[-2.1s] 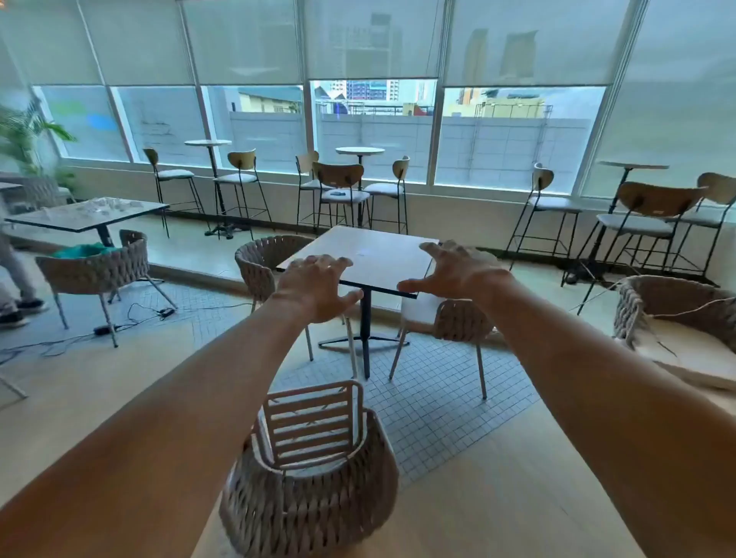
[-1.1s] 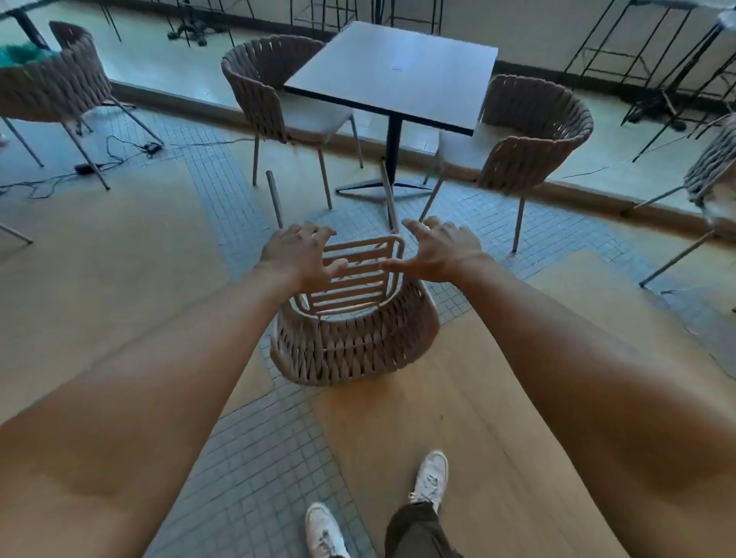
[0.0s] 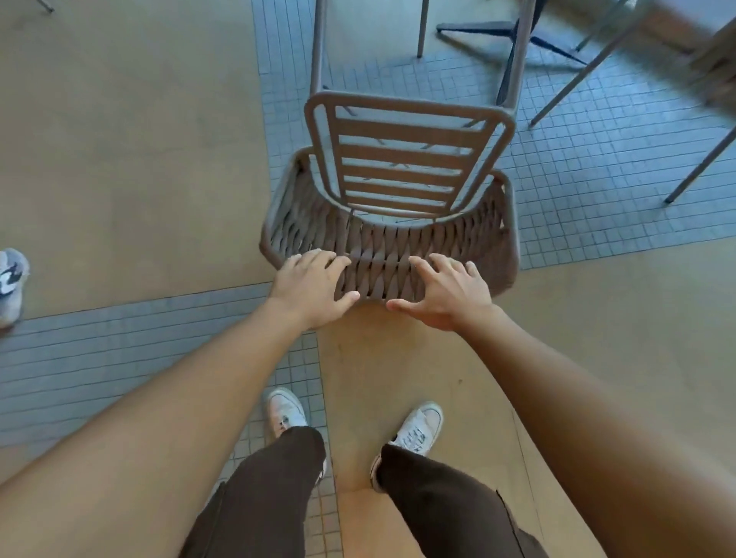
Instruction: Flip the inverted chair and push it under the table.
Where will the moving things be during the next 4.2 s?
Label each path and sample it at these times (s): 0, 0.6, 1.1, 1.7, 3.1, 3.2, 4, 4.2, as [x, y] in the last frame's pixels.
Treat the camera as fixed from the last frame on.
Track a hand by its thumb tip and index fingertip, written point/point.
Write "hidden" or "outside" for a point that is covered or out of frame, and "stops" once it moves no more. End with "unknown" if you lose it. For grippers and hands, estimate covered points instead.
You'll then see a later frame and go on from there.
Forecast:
woven chair with slatted seat: [399, 173] [399, 173] [399, 173] [393, 203] [394, 218] [393, 211] [369, 109] [376, 99]
left hand: [357, 289]/[344, 256] [367, 302]/[356, 283] [367, 300]/[356, 292] [359, 287]/[349, 296] [349, 343]/[365, 302] [343, 339]/[363, 300] [276, 244]/[306, 233] [294, 216]/[318, 193]
right hand: [388, 299]/[413, 255] [375, 309]/[396, 283] [377, 307]/[396, 296] [393, 292]/[401, 301] [403, 332]/[417, 344] [402, 329]/[417, 342] [329, 266]/[352, 250] [340, 231]/[370, 223]

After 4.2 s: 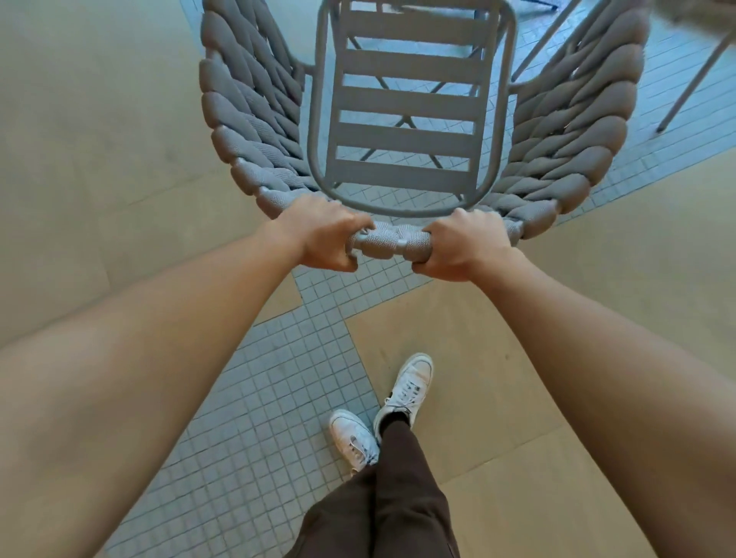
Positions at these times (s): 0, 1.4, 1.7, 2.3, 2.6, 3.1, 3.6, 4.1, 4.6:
woven chair with slatted seat: [409, 113] [417, 21] [418, 4] outside outside outside outside outside outside
left hand: [354, 260]/[369, 228] [357, 54]/[352, 50] [355, 32]/[352, 30] outside outside outside outside outside outside
right hand: [407, 263]/[430, 245] [387, 82]/[417, 80] [385, 56]/[416, 54] outside/[431, 1] outside outside outside outside outside

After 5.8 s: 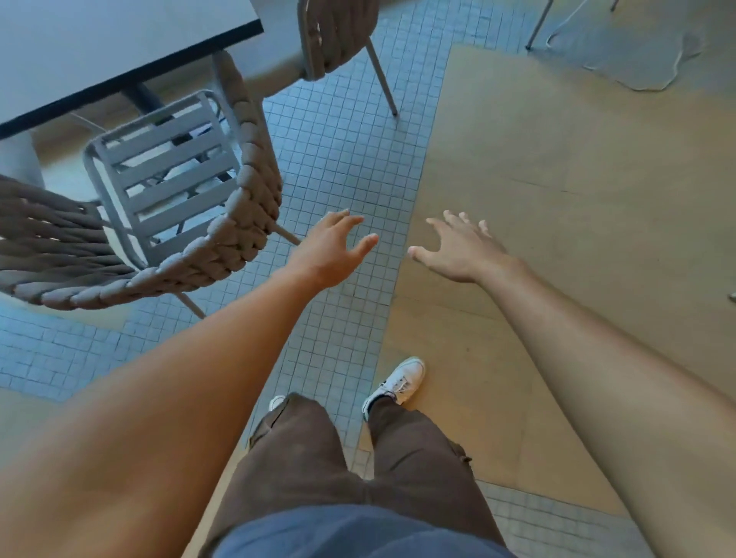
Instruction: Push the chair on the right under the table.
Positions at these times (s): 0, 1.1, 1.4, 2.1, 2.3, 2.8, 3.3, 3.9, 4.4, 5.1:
woven chair with gray cushion: [311, 40] [311, 40] [311, 40] [311, 40] [311, 40] [311, 40] [311, 40] outside outside outside
left hand: [377, 236]/[360, 216] [441, 3]/outside outside outside outside outside outside outside outside outside
right hand: [410, 248]/[431, 217] [469, 13]/outside outside outside outside outside outside outside outside outside

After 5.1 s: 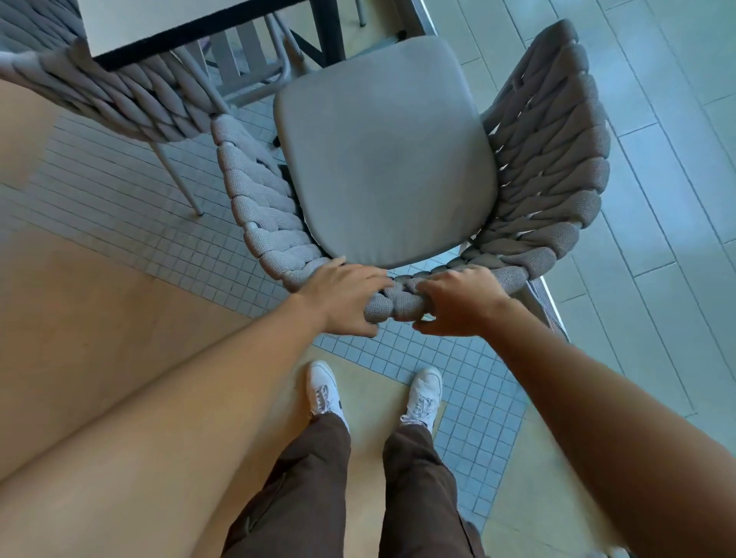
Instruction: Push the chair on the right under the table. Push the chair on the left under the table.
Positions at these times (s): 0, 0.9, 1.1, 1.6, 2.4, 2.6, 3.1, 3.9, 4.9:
woven chair with gray cushion: [393, 161] [390, 155] [390, 150] [390, 150] [402, 141] stops
left hand: [377, 326]/[392, 277] [436, 297]/[426, 267] [435, 286]/[423, 258] [439, 289]/[426, 253] [200, 345]/[179, 294] [94, 369]/[80, 318] outside outside outside
right hand: [411, 323]/[421, 293] [461, 293]/[479, 267] [458, 283]/[476, 256] [449, 292]/[460, 257] [221, 341]/[225, 265] [114, 362]/[122, 274] outside outside outside

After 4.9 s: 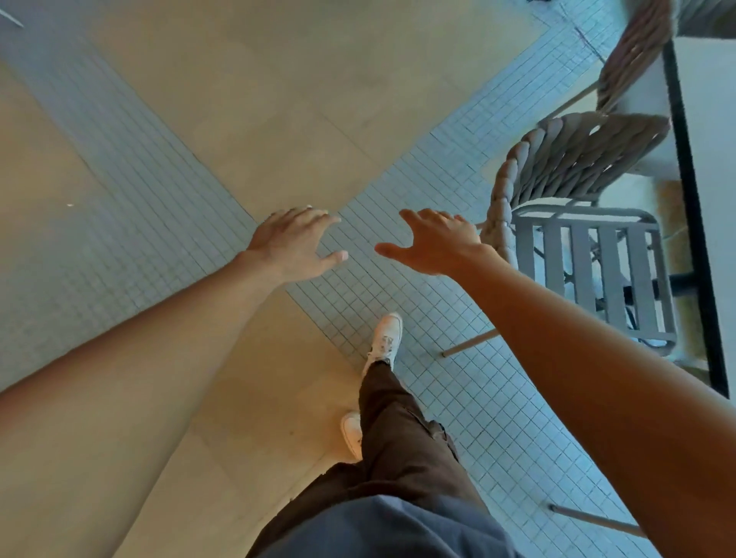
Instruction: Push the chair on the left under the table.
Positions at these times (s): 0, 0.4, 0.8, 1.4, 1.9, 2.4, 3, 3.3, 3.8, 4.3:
left hand: [346, 252]/[335, 213] [361, 144]/[354, 115] [378, 81]/[378, 59] outside outside outside outside outside outside outside
right hand: [378, 248]/[404, 208] [396, 145]/[424, 122] [408, 79]/[440, 67] outside/[464, 2] outside outside outside outside outside outside

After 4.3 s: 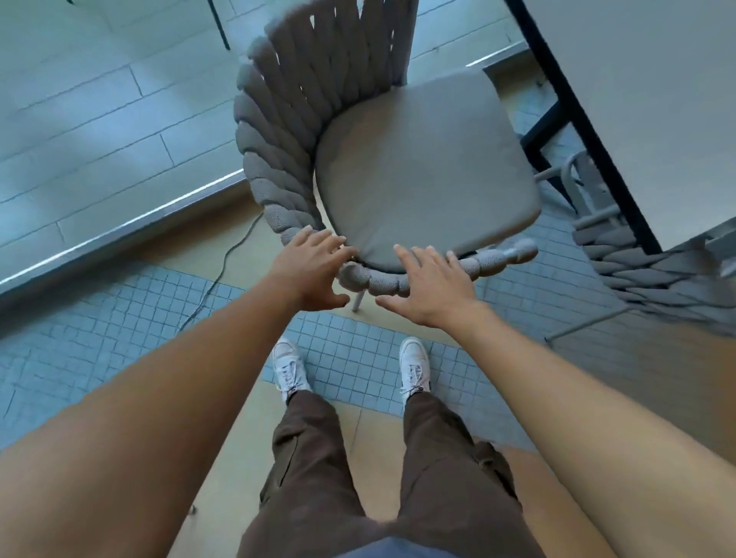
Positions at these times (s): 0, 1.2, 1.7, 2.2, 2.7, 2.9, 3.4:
woven chair with gray cushion: [414, 173] [424, 169] [419, 163] [411, 159] [422, 146] [426, 143] [425, 140]
left hand: [349, 298]/[354, 249] [339, 276]/[336, 258] [309, 253]/[336, 234] [284, 205]/[285, 190] [301, 187]/[303, 171] [306, 180]/[309, 166] [303, 203]/[337, 176]
right hand: [377, 295]/[400, 242] [368, 293]/[385, 282] [323, 277]/[356, 235] [293, 241]/[318, 237] [310, 215]/[337, 211] [317, 215]/[343, 213] [310, 203]/[349, 200]

